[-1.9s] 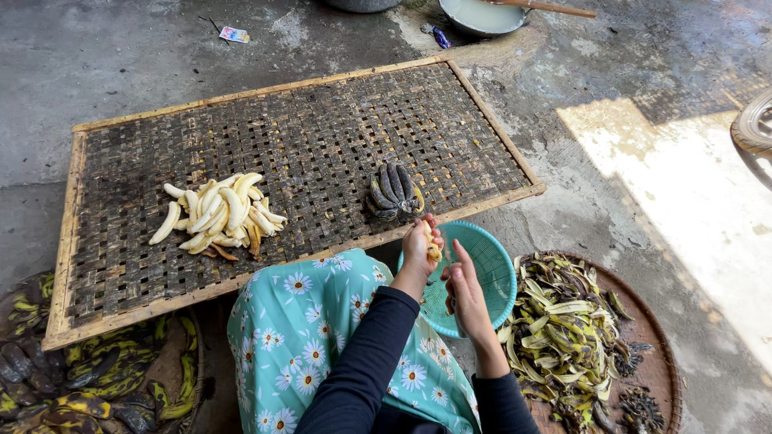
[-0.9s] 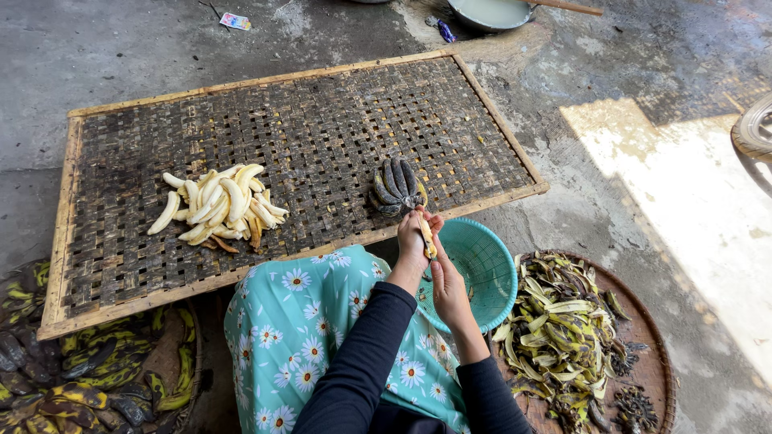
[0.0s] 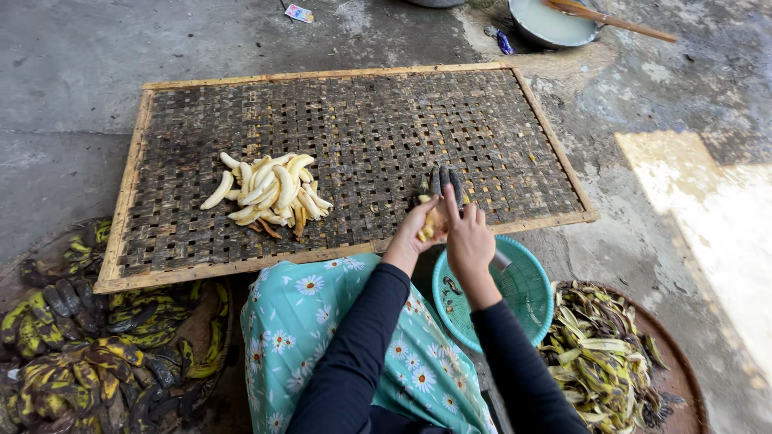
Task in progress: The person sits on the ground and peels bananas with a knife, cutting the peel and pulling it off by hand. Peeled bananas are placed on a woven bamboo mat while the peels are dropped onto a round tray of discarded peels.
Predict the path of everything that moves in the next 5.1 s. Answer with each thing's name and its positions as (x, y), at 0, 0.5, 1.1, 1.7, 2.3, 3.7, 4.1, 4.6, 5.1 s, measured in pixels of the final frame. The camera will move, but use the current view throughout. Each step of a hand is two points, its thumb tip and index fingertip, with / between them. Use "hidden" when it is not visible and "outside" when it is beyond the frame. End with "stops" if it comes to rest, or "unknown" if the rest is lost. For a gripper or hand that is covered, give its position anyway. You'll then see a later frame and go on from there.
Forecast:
knife: (485, 245) (480, 232) (477, 187) (546, 252) (534, 247) (545, 269) (664, 302) (585, 290) (534, 274)
small banana: (427, 225) (294, 173) (309, 108) stops
small banana: hidden hidden (467, 190) (508, 240) (529, 259) (507, 257) (548, 311) (508, 268) (495, 271)
left hand: (441, 188)/(454, 195) (257, 141)/(253, 161) (305, 123)/(288, 112) (521, 239)/(516, 221) (525, 262)/(528, 244) (510, 254)/(512, 249) (535, 316)/(546, 312) (521, 277)/(516, 254) (497, 237)/(513, 244)
right hand: (456, 224)/(450, 184) (473, 191)/(470, 208) (475, 197)/(487, 188) (541, 261)/(549, 248) (532, 273)/(549, 257) (529, 281)/(533, 278) (660, 320)/(661, 325) (552, 291)/(559, 282) (506, 287)/(505, 287)

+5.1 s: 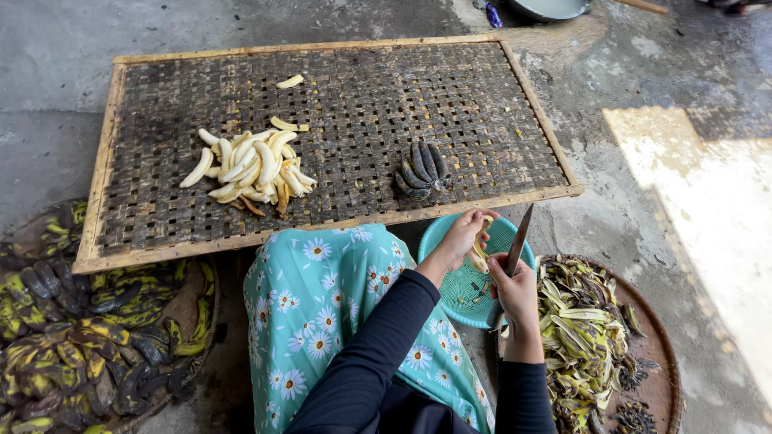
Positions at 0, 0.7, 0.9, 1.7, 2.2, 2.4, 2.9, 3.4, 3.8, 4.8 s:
knife: (517, 247) (583, 333) (495, 310) (451, 244) (438, 214) (436, 209) (434, 144) (412, 188) (461, 170) (468, 205)
bunch of dark unpeeled bananas: (420, 169) (420, 169) (420, 169) (420, 169) (420, 169) (420, 169) (420, 169) (423, 165) (429, 162) (437, 171)
small banana: (479, 245) (466, 227) (457, 230) (446, 227) (441, 223) (436, 219) (340, 162) (271, 157) (310, 161) (310, 161)
small banana: hidden hidden hidden hidden hidden hidden hidden hidden (445, 152) (456, 186)
left hand: (481, 212)/(498, 218) (458, 195)/(471, 203) (440, 190)/(454, 193) (428, 190)/(443, 196) (435, 199)/(444, 199) (426, 190)/(445, 191) (330, 129)/(333, 133) (256, 132)/(259, 135) (323, 134)/(322, 130) (436, 170)/(442, 178)
right hand: (490, 260)/(489, 261) (606, 289)/(631, 285) (501, 280)/(504, 252) (455, 255)/(457, 228) (447, 237)/(448, 212) (442, 229)/(442, 204) (437, 170)/(449, 139) (424, 192)/(423, 176) (444, 158)/(441, 164) (455, 195)/(451, 209)

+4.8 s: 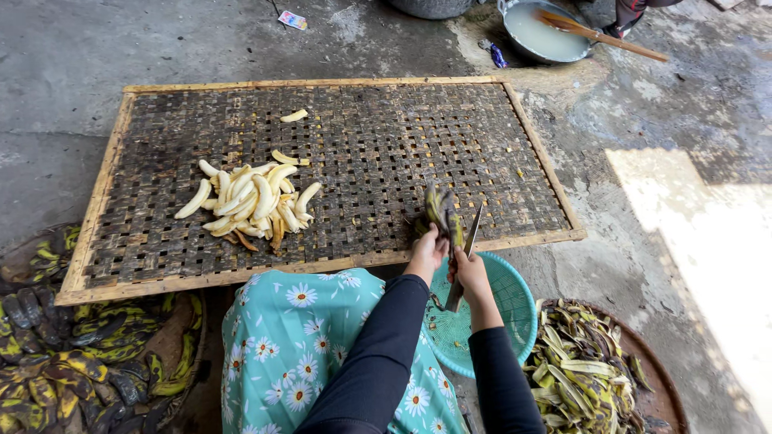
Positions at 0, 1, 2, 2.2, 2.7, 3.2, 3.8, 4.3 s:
knife: (467, 247) (501, 265) (574, 376) (575, 361) (537, 281) (637, 372) (515, 299) (621, 347)
bunch of dark unpeeled bananas: (435, 212) (408, 207) stops
small banana: (455, 228) (489, 264) (458, 235) (472, 249) (495, 283) (522, 302) (479, 293) (479, 286)
left hand: (435, 210)/(441, 217) (493, 276)/(490, 254) (461, 234)/(455, 218) (478, 250)/(473, 233) (504, 276)/(513, 279) (506, 309)/(522, 296) (493, 269)/(497, 260) (486, 264)/(504, 267)
right hand: (453, 237)/(449, 250) (501, 289)/(522, 263) (602, 357)/(572, 350) (575, 334)/(608, 342) (522, 288)/(521, 285) (616, 356)/(626, 354) (493, 301)/(490, 304) (595, 338)/(609, 344)

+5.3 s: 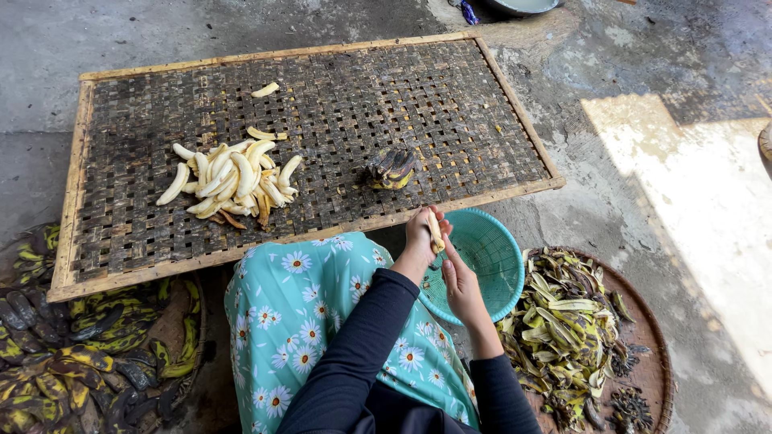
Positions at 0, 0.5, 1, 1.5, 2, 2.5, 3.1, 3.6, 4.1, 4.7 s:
knife: (443, 250) (429, 219) (419, 134) (408, 179) (404, 179) (397, 182) (434, 202) (495, 233) (495, 229) (518, 250)
bunch of dark unpeeled bananas: (390, 169) (390, 169) (390, 169) (386, 166) (376, 188) (376, 184) (380, 177) stops
small banana: (434, 231) (434, 231) (365, 172) (257, 155) (256, 166) stops
small banana: hidden hidden hidden hidden hidden hidden (367, 184) (461, 214) (469, 225) (500, 238)
left hand: (426, 203)/(436, 204) (428, 209)/(436, 205) (373, 143)/(374, 149) (267, 124)/(250, 126) (325, 152)/(315, 137) (394, 214)/(395, 200) (388, 206)/(391, 187) (471, 204)/(471, 210) (483, 237)/(488, 225) (495, 243)/(503, 228)
right hand: (444, 261)/(444, 235) (439, 245)/(442, 214) (418, 147)/(441, 128) (384, 164)/(399, 170) (385, 204)/(401, 183) (390, 196)/(407, 183) (415, 202)/(420, 210) (489, 239)/(495, 222) (495, 248)/(511, 222) (535, 240)/(510, 257)

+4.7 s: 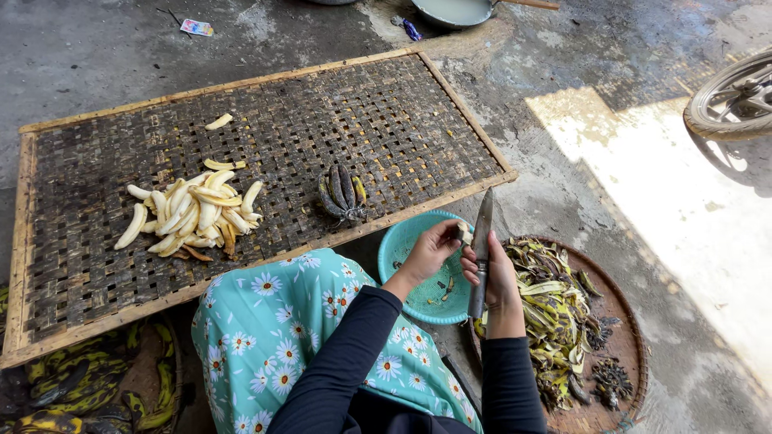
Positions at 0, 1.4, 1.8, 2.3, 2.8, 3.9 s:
knife: (481, 244) (489, 230) (528, 306) (481, 211) (496, 253) (423, 264)
small banana: (463, 234) (453, 236) (414, 220) (448, 225) (440, 228) (403, 236)
left hand: (459, 240)/(464, 225) (461, 238)/(455, 231) (413, 211)/(412, 199) (453, 232)/(448, 219) (432, 217)/(442, 216) (383, 203)/(398, 199)
right hand: (495, 231)/(475, 251) (468, 227)/(465, 232) (534, 270)/(553, 270) (461, 218)/(462, 218) (484, 239)/(483, 241) (425, 264)/(424, 235)

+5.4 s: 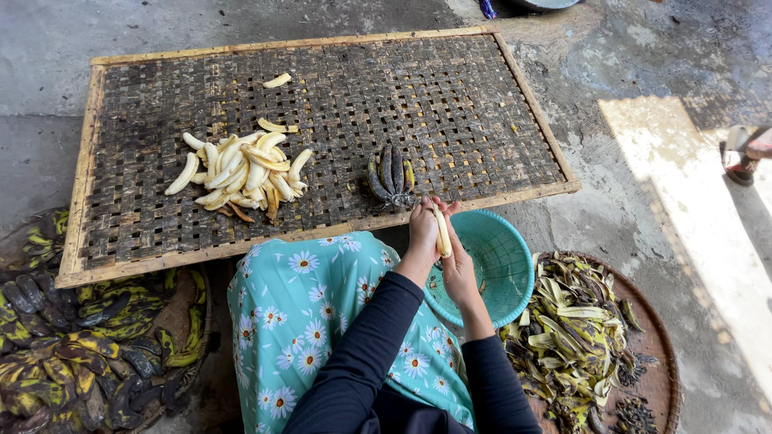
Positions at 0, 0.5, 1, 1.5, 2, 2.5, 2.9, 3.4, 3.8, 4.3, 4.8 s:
knife: (442, 223) (454, 223) (404, 171) (409, 179) (419, 170) (420, 176) (400, 185) (452, 216) (493, 229) (504, 244) (606, 299)
bunch of dark unpeeled bananas: (390, 176) (390, 176) (391, 179) (402, 178) (407, 173) (407, 174) (403, 175) stops
small banana: (442, 231) (411, 200) (266, 155) hidden hidden hidden hidden hidden hidden hidden hidden
small banana: hidden hidden hidden hidden hidden hidden (382, 190) (387, 147) (486, 219) (488, 237) (521, 290)
left hand: (425, 197)/(437, 202) (415, 167)/(426, 173) (285, 134)/(236, 145) (390, 188)/(404, 178) (395, 187)/(408, 163) (394, 186)/(397, 180) (400, 195)/(374, 201) (388, 134)/(390, 133) (489, 215)/(486, 207) (496, 242)/(490, 221) (518, 288)/(530, 288)
right hand: (445, 245)/(445, 217) (423, 206)/(422, 175) (393, 197)/(413, 174) (401, 196)/(414, 184) (415, 181)/(425, 167) (412, 187)/(426, 175) (400, 198)/(409, 184) (453, 189)/(462, 168) (501, 252)/(520, 223) (506, 269)/(517, 255) (616, 278)/(609, 279)

